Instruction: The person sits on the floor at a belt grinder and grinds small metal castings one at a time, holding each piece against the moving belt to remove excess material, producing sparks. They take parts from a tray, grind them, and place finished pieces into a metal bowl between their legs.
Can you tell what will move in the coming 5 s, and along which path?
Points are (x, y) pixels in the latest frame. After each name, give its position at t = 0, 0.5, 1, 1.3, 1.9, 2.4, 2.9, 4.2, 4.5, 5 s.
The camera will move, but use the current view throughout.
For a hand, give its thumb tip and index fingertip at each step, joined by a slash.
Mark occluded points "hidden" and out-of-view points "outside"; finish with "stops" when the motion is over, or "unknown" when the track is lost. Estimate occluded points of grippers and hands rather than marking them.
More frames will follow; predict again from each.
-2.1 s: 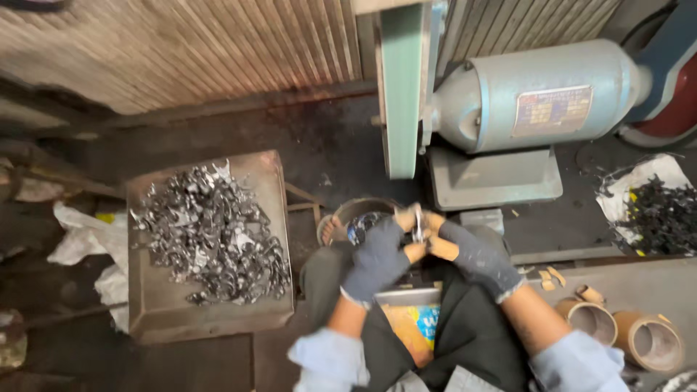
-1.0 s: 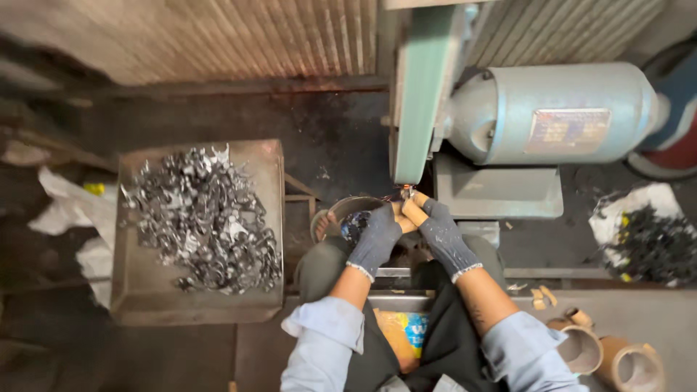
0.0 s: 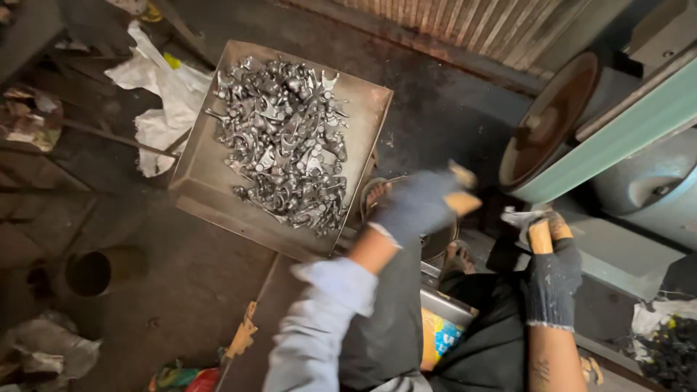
small metal fork casting: hidden (391, 169) (482, 238) (496, 197) (512, 207) (535, 214) (494, 196) (505, 200) (497, 196) (512, 204)
left hand: (464, 205)/(458, 185) (388, 179)/(387, 162) (476, 248)/(473, 254) (501, 203)/(482, 207) (505, 214)/(499, 210) (528, 226)/(531, 223) (484, 209)/(477, 204) (487, 206)/(492, 205) (491, 196)/(488, 193) (508, 206)/(502, 206)
right hand: (543, 218)/(541, 207) (422, 245)/(439, 214) (504, 251)/(486, 223) (489, 203)/(485, 192) (528, 212)/(511, 212) (557, 222)/(568, 203) (501, 200)/(490, 199) (502, 200)/(494, 207) (505, 203)/(494, 204) (521, 206)/(507, 207)

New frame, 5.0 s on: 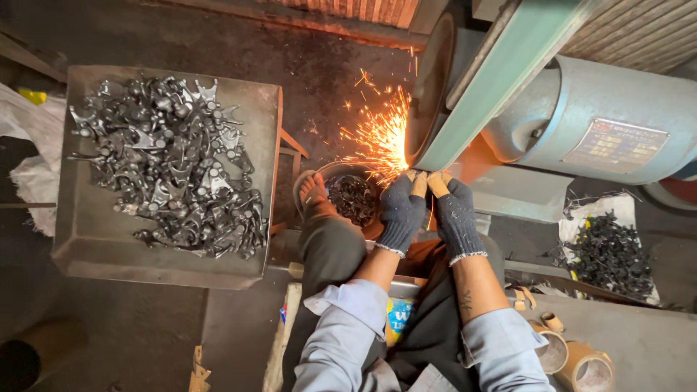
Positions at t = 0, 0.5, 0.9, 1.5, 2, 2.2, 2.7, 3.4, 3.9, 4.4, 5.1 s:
small metal fork casting: (426, 173) (435, 174) (400, 206) (435, 285) (487, 364) (479, 347) (466, 342) (447, 333) (440, 313) (432, 250) (431, 217)
left hand: (423, 175)/(419, 177) (429, 179)/(425, 178) (410, 191)/(410, 181) (452, 304)/(459, 283) (493, 364)/(503, 342) (498, 351)/(510, 326) (483, 337)/(502, 305) (448, 358)/(453, 314) (445, 342)/(443, 298) (430, 278)/(437, 239) (425, 245)/(432, 209)
right hand: (433, 174)/(422, 177) (441, 182)/(430, 188) (400, 220)/(403, 212) (444, 317)/(431, 298) outside/(486, 371) (476, 389)/(471, 363) (458, 371)/(454, 346) (427, 362)/(440, 331) (424, 348)/(436, 310) (429, 277)/(435, 223) (420, 246)/(443, 185)

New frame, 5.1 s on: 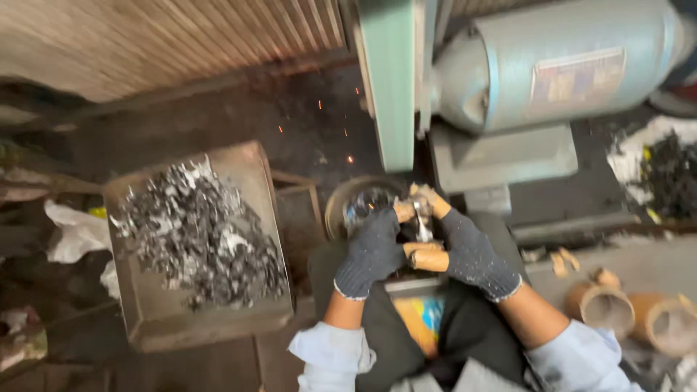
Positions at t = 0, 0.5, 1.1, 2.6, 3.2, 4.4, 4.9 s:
small metal fork casting: (421, 220) (430, 266) (425, 238) (425, 175) (403, 195) hidden hidden
small metal fork casting: hidden hidden hidden hidden hidden (391, 202) (390, 178)
left hand: (426, 247)/(423, 212) (447, 286)/(414, 254) (437, 265)/(427, 229) (425, 198)/(430, 201) (331, 189)/(318, 180) (395, 213)/(387, 205) (391, 182)/(387, 187)
right hand: (415, 251)/(420, 187) (422, 298)/(431, 242) (431, 242)/(416, 234) (433, 175)/(422, 182) (435, 168)/(432, 166) (402, 190)/(389, 205) (392, 171)/(380, 177)

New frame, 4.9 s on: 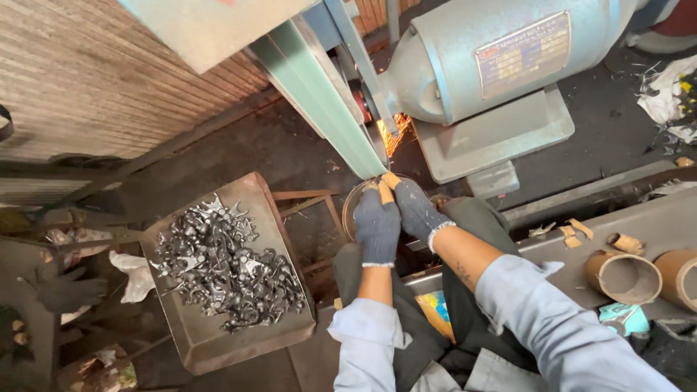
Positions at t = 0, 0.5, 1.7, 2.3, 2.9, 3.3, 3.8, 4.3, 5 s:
small metal fork casting: (383, 180) (393, 167) (399, 170) (436, 236) (429, 239) (396, 183) (396, 169) (392, 180) (397, 164)
left hand: (383, 184)/(382, 188) (388, 176)/(397, 173) (399, 174)/(403, 170) (432, 246)/(425, 233) (441, 254)/(421, 230) (400, 204)/(403, 191) (407, 178)/(406, 171) (394, 188)/(393, 178) (395, 171)/(394, 170)
right hand: (384, 172)/(374, 180) (392, 171)/(388, 167) (407, 170)/(405, 176) (450, 241)/(438, 214) (436, 237)/(431, 206) (398, 187)/(398, 195) (395, 171)/(405, 170) (398, 179)/(388, 177) (403, 165)/(399, 173)

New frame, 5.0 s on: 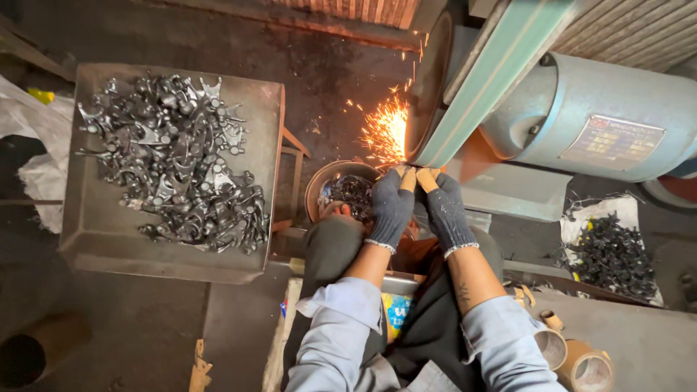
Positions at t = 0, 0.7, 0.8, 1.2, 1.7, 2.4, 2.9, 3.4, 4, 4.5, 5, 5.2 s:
small metal fork casting: (416, 168) (440, 171) (443, 173) (419, 215) (413, 183) (418, 228) (423, 179) (411, 176) (403, 175) (416, 176) (482, 279) (483, 344)
left hand: (411, 172)/(407, 170) (435, 178)/(430, 175) (441, 178)/(434, 179) (419, 238)/(418, 205) (416, 189)/(421, 178) (417, 246)/(411, 218) (417, 185)/(425, 185) (413, 185)/(426, 185) (402, 180)/(397, 178) (414, 182)/(411, 179) (475, 294)/(484, 279) (470, 352)/(479, 338)
right hand: (423, 171)/(413, 176) (446, 172)/(435, 184) (452, 176)/(440, 183) (414, 233)/(420, 218) (405, 201)/(404, 178) (416, 249)/(418, 224) (434, 182)/(418, 178) (415, 175)/(413, 184) (413, 178)/(405, 186) (427, 176)/(413, 179) (484, 277)/(488, 244) (485, 346)/(494, 303)

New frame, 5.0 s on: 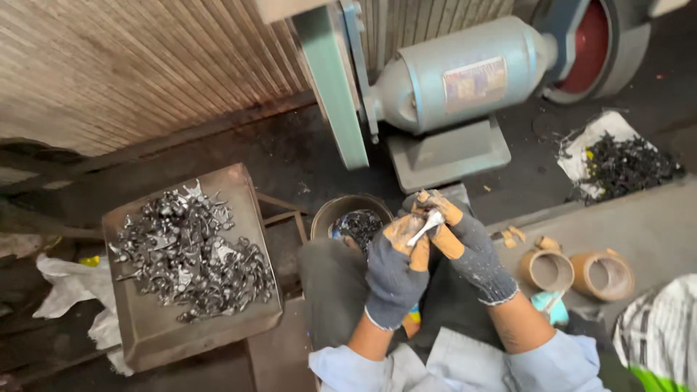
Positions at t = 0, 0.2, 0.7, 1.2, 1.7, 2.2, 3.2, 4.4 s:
small metal fork casting: (427, 226) (438, 271) (437, 305) (429, 303) (403, 258) (403, 256) (382, 199) (368, 181)
left hand: (422, 239)/(416, 222) (434, 284)/(426, 265) (434, 319)/(426, 303) (425, 316)/(422, 302) (411, 283)/(394, 253) (420, 272)/(396, 242) (395, 218)/(395, 199) (381, 200)/(380, 204)
right hand: (434, 226)/(425, 199) (443, 273)/(432, 237) (440, 301)/(422, 269) (440, 321)/(421, 276) (402, 280)/(409, 252) (394, 277)/(402, 249) (390, 223)/(375, 188) (368, 177)/(374, 191)

